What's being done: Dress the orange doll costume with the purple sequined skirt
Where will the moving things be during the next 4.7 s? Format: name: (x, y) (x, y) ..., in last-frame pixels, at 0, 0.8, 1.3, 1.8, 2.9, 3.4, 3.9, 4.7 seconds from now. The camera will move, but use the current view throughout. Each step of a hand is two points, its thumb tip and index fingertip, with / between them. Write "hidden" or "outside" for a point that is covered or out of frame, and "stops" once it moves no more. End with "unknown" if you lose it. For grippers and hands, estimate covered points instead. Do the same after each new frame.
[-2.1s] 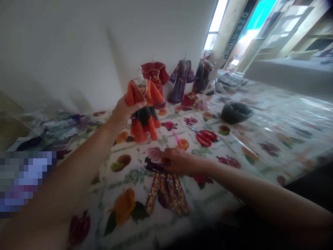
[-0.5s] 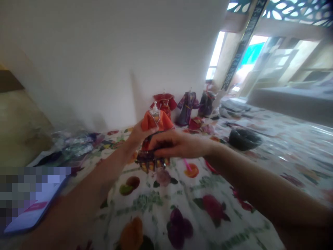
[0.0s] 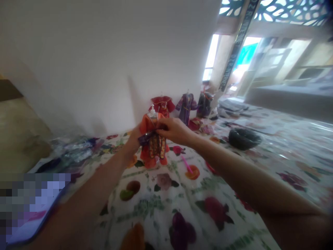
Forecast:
left hand: (157, 131)/(157, 121) (157, 130)/(156, 121) (154, 141)/(155, 124) (155, 132)/(153, 126) stops
right hand: (159, 132)/(159, 132) (158, 131)/(159, 130) (158, 130)/(159, 131) (157, 130)/(157, 131) (165, 132)/(166, 133) (165, 128)/(166, 127) (159, 125)/(158, 126) (156, 125)/(156, 125)

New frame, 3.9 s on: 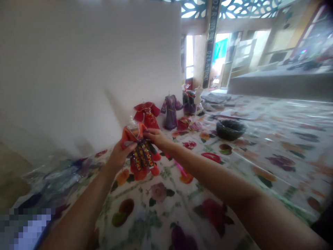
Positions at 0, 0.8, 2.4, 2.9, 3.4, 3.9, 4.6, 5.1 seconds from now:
right hand: (142, 134)/(142, 135) (139, 135)/(140, 135) (133, 132)/(135, 132) (142, 132)/(142, 134) (145, 135)/(144, 135) (150, 133)/(146, 132) (152, 134)/(152, 132) (140, 137)/(140, 135)

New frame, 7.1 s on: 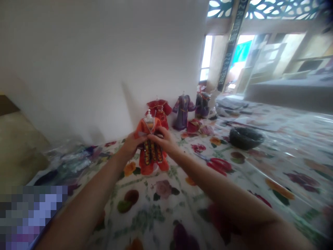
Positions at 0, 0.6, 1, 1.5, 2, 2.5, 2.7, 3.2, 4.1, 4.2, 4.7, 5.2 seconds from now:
left hand: (150, 137)/(150, 134) (149, 136)/(151, 135) (150, 135)/(152, 131) (149, 135)/(148, 131) (146, 154)/(149, 149) (143, 133)/(141, 129) (144, 131)/(141, 123) (144, 134)/(144, 131) (139, 140)/(140, 136) (140, 140)/(140, 140) (145, 132)/(142, 143) (145, 136)/(143, 143)

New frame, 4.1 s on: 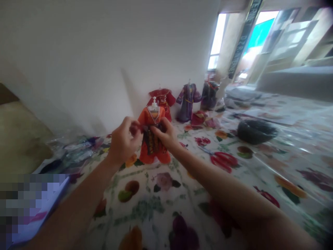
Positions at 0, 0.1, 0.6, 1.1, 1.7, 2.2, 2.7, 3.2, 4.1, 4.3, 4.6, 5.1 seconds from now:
left hand: (139, 131)/(139, 127) (139, 131)/(140, 132) (145, 123)/(142, 135) (145, 127)/(143, 135) (143, 130)/(141, 140) (141, 132)/(141, 137) (140, 130)/(141, 135) (137, 130)/(140, 122) (146, 126)/(146, 119) (146, 127)/(146, 119) (145, 130)/(147, 120) (144, 131)/(146, 119)

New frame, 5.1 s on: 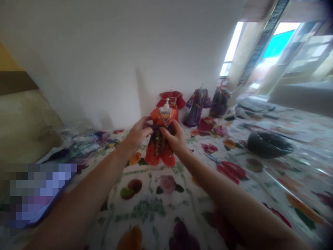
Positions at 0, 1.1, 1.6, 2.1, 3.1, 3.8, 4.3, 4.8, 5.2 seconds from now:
left hand: (153, 131)/(157, 120) (150, 126)/(151, 123) (152, 126)/(151, 114) unknown

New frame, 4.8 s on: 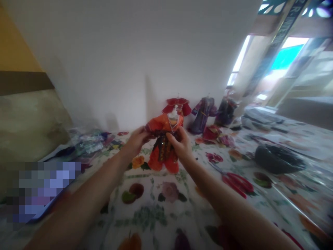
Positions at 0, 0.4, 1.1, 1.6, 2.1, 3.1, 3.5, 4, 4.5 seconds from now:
left hand: (153, 133)/(153, 131) (152, 129)/(149, 124) (152, 128)/(154, 129) unknown

